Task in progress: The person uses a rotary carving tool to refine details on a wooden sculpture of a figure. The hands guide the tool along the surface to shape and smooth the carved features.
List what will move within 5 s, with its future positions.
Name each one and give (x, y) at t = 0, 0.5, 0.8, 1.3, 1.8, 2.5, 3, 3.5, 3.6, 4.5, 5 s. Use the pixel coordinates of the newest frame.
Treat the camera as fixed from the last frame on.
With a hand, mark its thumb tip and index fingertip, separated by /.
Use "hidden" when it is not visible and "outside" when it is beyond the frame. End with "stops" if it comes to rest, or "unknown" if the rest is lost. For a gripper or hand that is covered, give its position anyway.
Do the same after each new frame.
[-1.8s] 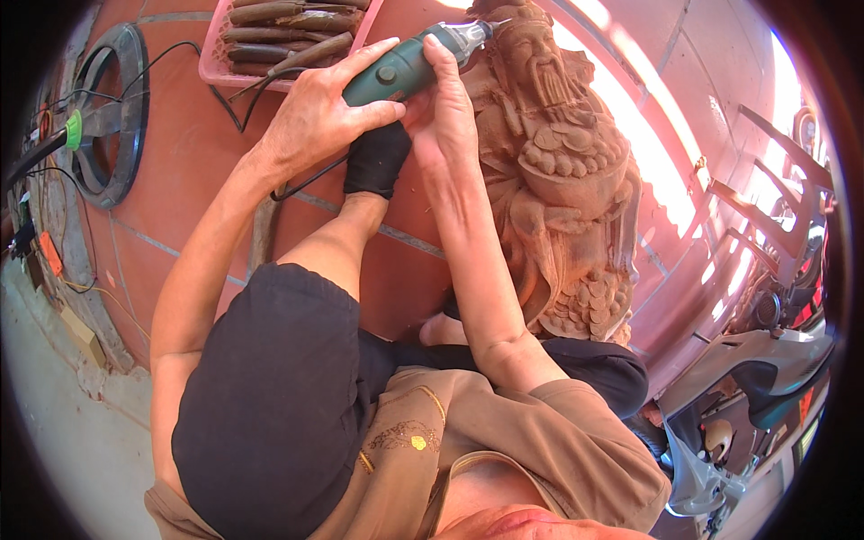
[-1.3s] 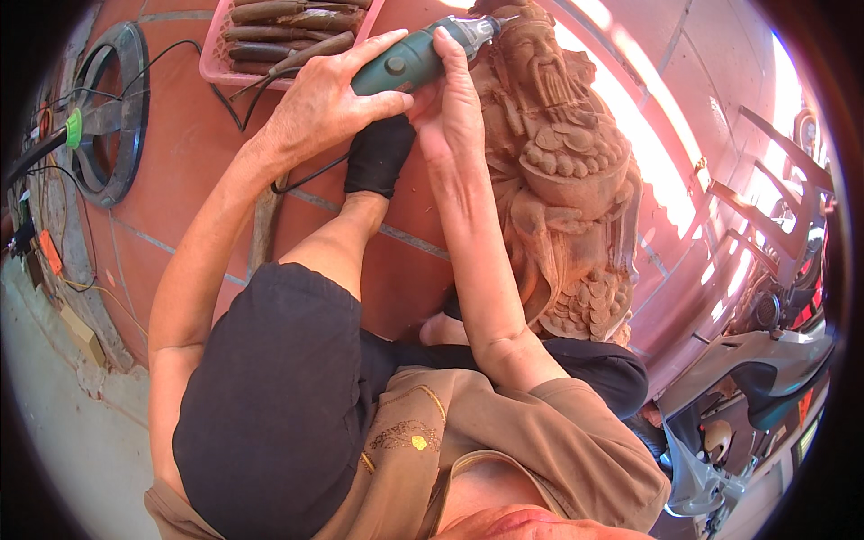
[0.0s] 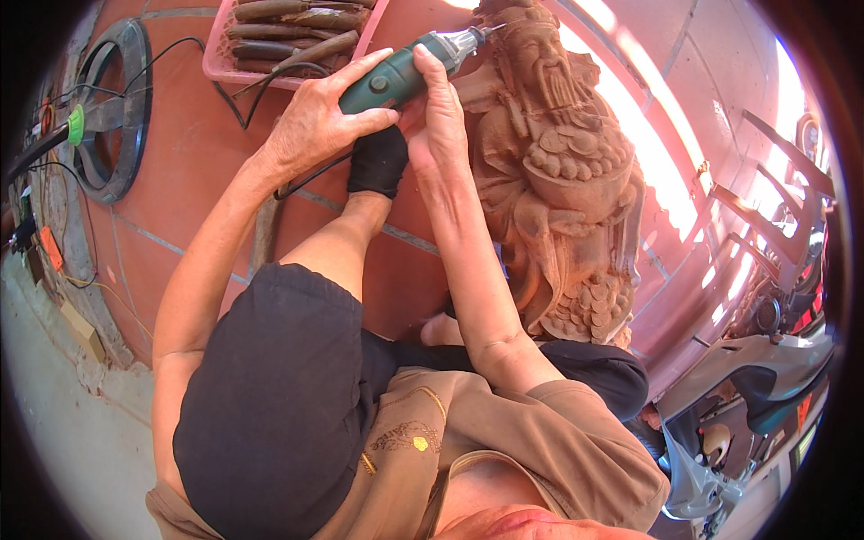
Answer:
green corded rotary carving tool: (402, 74) (402, 78) (400, 82) (411, 83) (407, 80) (421, 63) (414, 67) (408, 74) (407, 75) (403, 81) (405, 83)
left hand: (393, 117)/(392, 53) (392, 119)/(391, 57) (393, 123)/(390, 64) (401, 127)/(392, 65) (398, 127)/(391, 56) (407, 108)/(407, 39) (402, 111)/(401, 48) (399, 117)/(397, 53) (399, 118)/(396, 54) (394, 125)/(390, 63) (398, 125)/(392, 65)
right hand: (421, 54)/(412, 52) (420, 56)/(413, 54) (417, 62)/(411, 58) (424, 60)/(416, 63) (424, 60)/(416, 60) (445, 41)/(428, 42) (438, 46)/(426, 46) (426, 55)/(418, 51) (426, 55)/(418, 52) (420, 60)/(418, 58) (420, 64)/(419, 61)

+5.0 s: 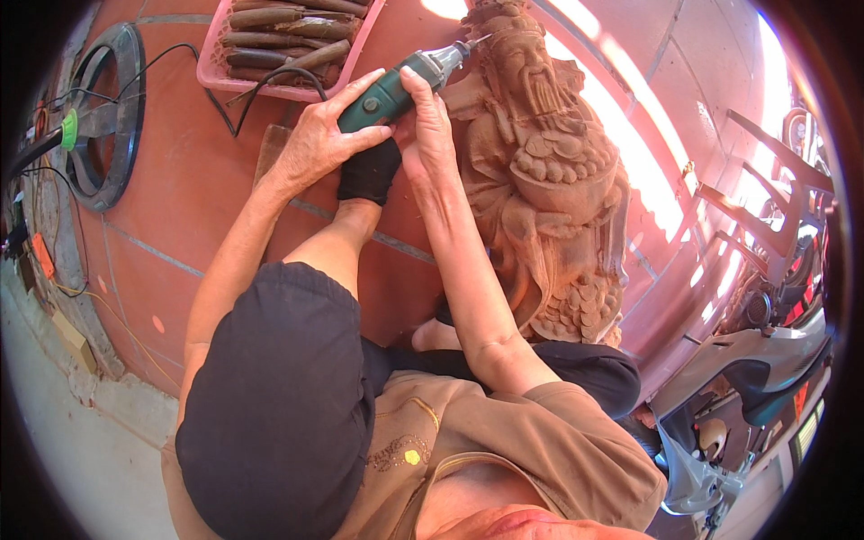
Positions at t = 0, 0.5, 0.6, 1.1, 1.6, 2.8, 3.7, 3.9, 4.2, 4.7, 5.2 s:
green corded rotary carving tool: (394, 92) (394, 98) (392, 95) (390, 97) (405, 72) (420, 63) (436, 62) (432, 64) (429, 64) (420, 66) (416, 61)
left hand: (388, 133)/(381, 74) (388, 138)/(378, 79) (388, 136)/(379, 76) (382, 138)/(377, 73) (391, 116)/(390, 48) (397, 110)/(406, 36) (419, 107)/(421, 34) (415, 109)/(418, 36) (411, 108)/(412, 37) (403, 109)/(404, 36) (398, 108)/(402, 33)
right hand: (409, 73)/(408, 70) (407, 77)/(405, 74) (408, 75)/(405, 73) (407, 76)/(400, 75) (429, 51)/(414, 50) (452, 47)/(426, 43) (467, 45)/(445, 39) (461, 48)/(442, 40) (457, 49)/(438, 40) unknown

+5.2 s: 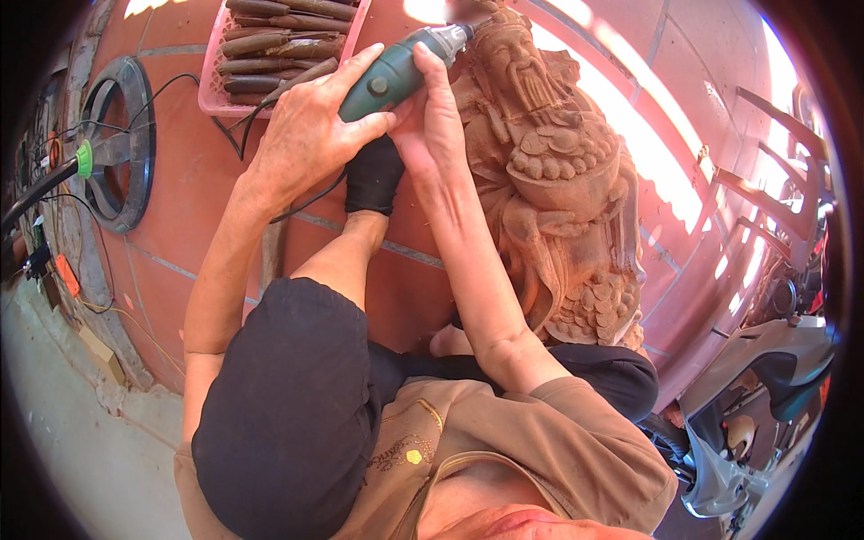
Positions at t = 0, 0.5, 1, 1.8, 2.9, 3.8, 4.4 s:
green corded rotary carving tool: (397, 72) (407, 62) (406, 72) (401, 71) (384, 3) (394, 3) (384, 13)
left hand: (384, 120)/(380, 46) (389, 109)/(387, 35) (385, 120)/(384, 46) (388, 116)/(378, 43) (335, 43)/outside (337, 38)/outside (326, 53)/outside
right hand: (426, 49)/(404, 49) (436, 38)/(411, 37) (435, 49)/(410, 46) (427, 47)/(402, 46) outside outside (412, 0)/outside

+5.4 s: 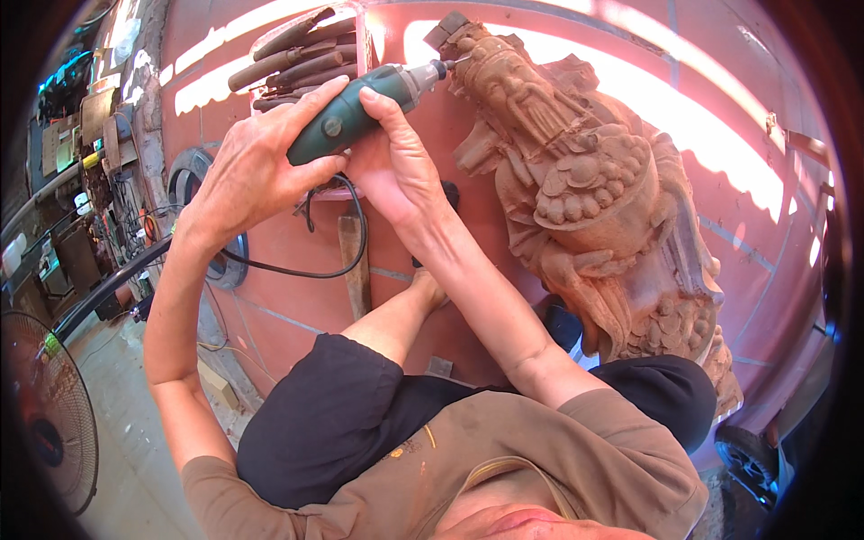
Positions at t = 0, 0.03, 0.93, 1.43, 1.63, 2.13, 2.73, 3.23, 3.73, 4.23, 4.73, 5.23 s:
green corded rotary carving tool: (358, 109) (358, 111) (363, 69) (381, 22) (382, 19) (388, 18) (399, 23) (391, 34) (390, 29) (394, 30) (392, 40) (385, 52)
left hand: (329, 165)/(342, 78) (328, 167)/(342, 78) (314, 125)/(349, 34) (321, 61)/outside (320, 54)/outside (329, 53)/outside (333, 56)/outside (323, 70)/outside (318, 63)/outside (319, 63)/outside (326, 78)/(387, 1) (329, 97)/(389, 8)
right hand: (372, 91)/(350, 82) (372, 92)/(350, 83) (387, 43)/(351, 35) (417, 5)/outside (419, 3)/outside (431, 1)/outside (444, 6)/outside (429, 12)/outside (430, 7)/outside (440, 5)/outside (433, 19)/(392, 7) (427, 30)/(385, 15)

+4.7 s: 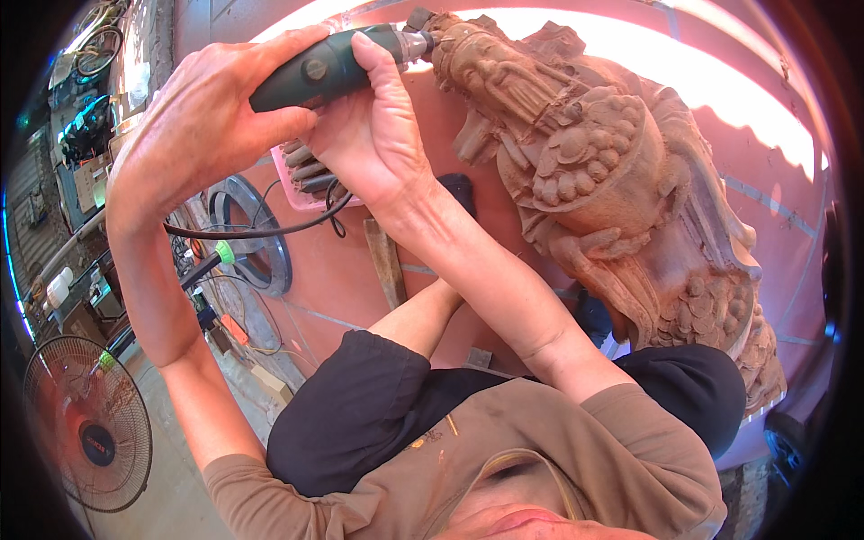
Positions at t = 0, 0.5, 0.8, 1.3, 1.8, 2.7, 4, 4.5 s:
green corded rotary carving tool: (339, 66) (337, 78) (333, 89) (337, 80) (344, 74) (363, 49) (387, 7) (380, 13)
left hand: (288, 117)/(326, 31) (297, 131)/(328, 37) (289, 144)/(315, 53) (299, 133)/(319, 43) (305, 126)/(340, 31) (316, 98)/(351, 16) (333, 33)/outside (324, 45)/outside
right hand: (367, 36)/(333, 34) (366, 48)/(331, 43) (356, 63)/(323, 58) (364, 52)/(332, 45) (369, 46)/(337, 37) (393, 25)/(363, 20) outside outside

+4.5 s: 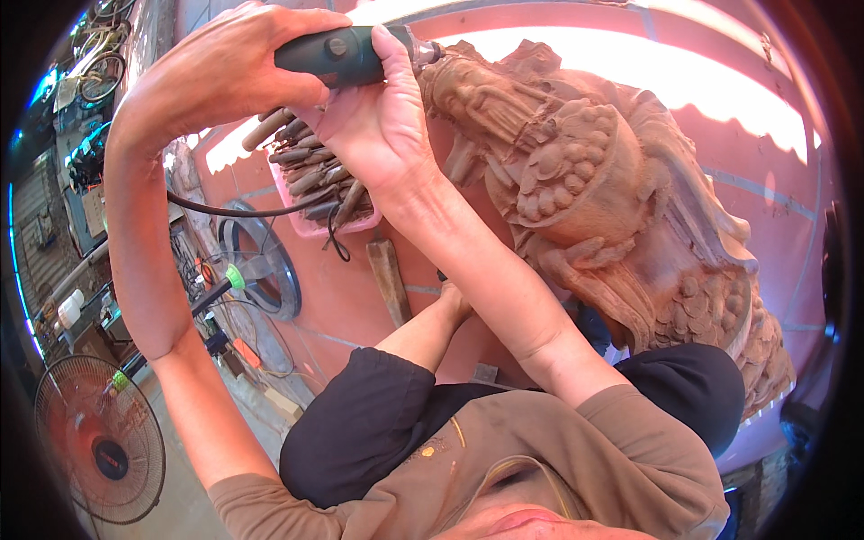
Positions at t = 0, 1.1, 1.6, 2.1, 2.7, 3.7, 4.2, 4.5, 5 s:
green corded rotary carving tool: (355, 54) (317, 95) (339, 74) (342, 51) (366, 22) (368, 16) (380, 23) (385, 25) (372, 22)
left hand: (306, 92)/(351, 27) (275, 153)/(293, 74) (293, 127)/(324, 53) (291, 92)/(329, 27) (300, 40)/(353, 4) (319, 30)/outside (324, 42)/(376, 3) (326, 43)/(381, 2) (325, 33)/outside
right hand: (387, 24)/(341, 26) (337, 68)/(313, 70) (361, 49)/(335, 52) (368, 25)/(329, 31) (399, 1)/outside outside (411, 7)/outside (417, 9)/outside (401, 5)/(362, 0)

